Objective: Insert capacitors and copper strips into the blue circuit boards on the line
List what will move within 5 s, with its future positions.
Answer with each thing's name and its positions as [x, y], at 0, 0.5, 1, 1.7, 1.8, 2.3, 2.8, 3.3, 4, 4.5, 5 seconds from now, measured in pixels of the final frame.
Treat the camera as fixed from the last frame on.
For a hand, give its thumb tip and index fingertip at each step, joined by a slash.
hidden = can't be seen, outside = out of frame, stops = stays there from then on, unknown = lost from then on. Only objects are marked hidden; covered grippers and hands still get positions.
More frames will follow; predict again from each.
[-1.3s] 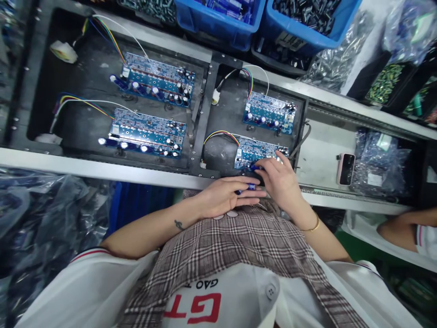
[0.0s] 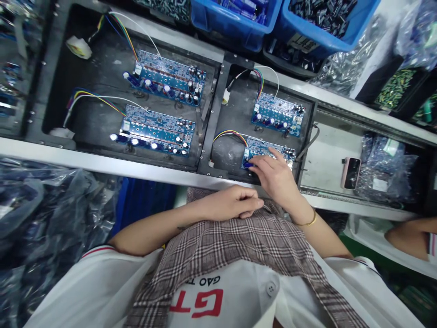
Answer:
handful of black capacitors: hidden hidden outside outside outside [300, 145] [289, 140] [285, 145] [288, 147] [289, 147] [286, 141]
left hand: [266, 202]/[249, 214] outside/[292, 13] [336, 19]/outside outside outside [309, 133]/[310, 136] [297, 128]/[301, 129] [292, 132]/[302, 140] [295, 130]/[305, 141] [299, 139]/[305, 140] [299, 132]/[307, 134]
right hand: [252, 167]/[247, 164] [250, 167]/[245, 163] [343, 59]/[327, 52] [336, 13]/[331, 16] [340, 46]/[333, 45] [304, 116]/[295, 116] [306, 121]/[301, 113] [300, 124]/[295, 128] [312, 128]/[304, 126] [308, 120]/[301, 121] [306, 122]/[300, 121]

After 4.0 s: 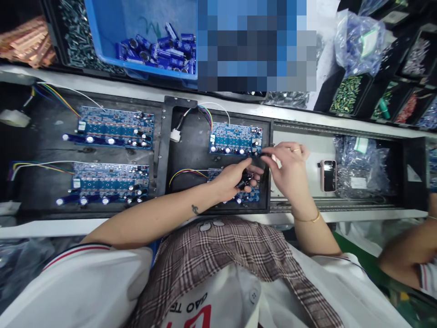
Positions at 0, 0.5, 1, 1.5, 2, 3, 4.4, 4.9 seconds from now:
handful of black capacitors: [247, 178] [248, 178] [243, 174] [251, 180] [243, 188] [237, 187] [238, 227] [240, 230]
left hand: [252, 159]/[261, 171] [255, 169]/[262, 169] [254, 163]/[261, 164] [265, 169]/[267, 168] [252, 177]/[258, 179] [247, 174]/[246, 176] [251, 208]/[255, 225] [251, 222]/[259, 224]
right hand: [264, 158]/[258, 156] [265, 145]/[261, 145] [263, 147]/[259, 145] [259, 169]/[257, 166] [268, 154]/[268, 155] [263, 155]/[262, 156] [254, 199]/[251, 189] [261, 203]/[253, 202]

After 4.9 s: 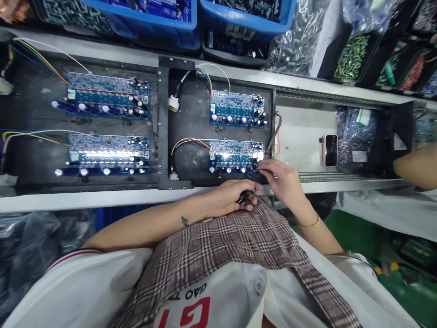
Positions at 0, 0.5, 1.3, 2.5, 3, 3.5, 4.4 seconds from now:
left hand: [255, 188]/[263, 189] [253, 178]/[257, 187] [259, 184]/[266, 185] outside unknown
right hand: [264, 170]/[255, 170] [262, 180]/[252, 173] [270, 165]/[261, 161] [286, 166]/[285, 160] [272, 175]/[269, 169] [266, 175]/[262, 172] [279, 115]/[273, 115]

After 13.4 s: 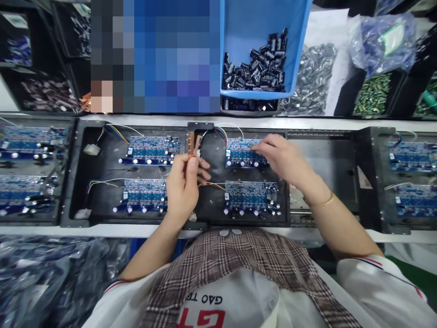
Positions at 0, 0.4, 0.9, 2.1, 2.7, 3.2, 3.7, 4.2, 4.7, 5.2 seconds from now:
black tray with two blue circuit boards: [239, 175] [239, 175] [239, 175] [239, 175] [239, 175] [239, 175] [239, 175] [239, 175] [248, 179] [172, 192]
bunch of copper strips: [194, 148] [216, 156] [227, 161] [223, 177] [222, 182] [236, 202] [207, 191] [181, 181] [189, 180] [72, 199]
copper strip: hidden hidden hidden [236, 195] [245, 200] [252, 218] stops
left hand: [197, 162]/[201, 163] [212, 168]/[213, 169] [223, 174]/[221, 171] [226, 188]/[223, 193] [217, 194]/[219, 186] [230, 213]/[231, 205] unknown
right hand: [259, 154]/[247, 154] [253, 149]/[244, 151] [249, 170]/[235, 168] [250, 186]/[240, 173] [260, 195]/[248, 194] [261, 215]/[248, 213] [264, 208]/[250, 206] [264, 208]/[251, 207] [291, 192]/[292, 177] [218, 219]/[226, 181]

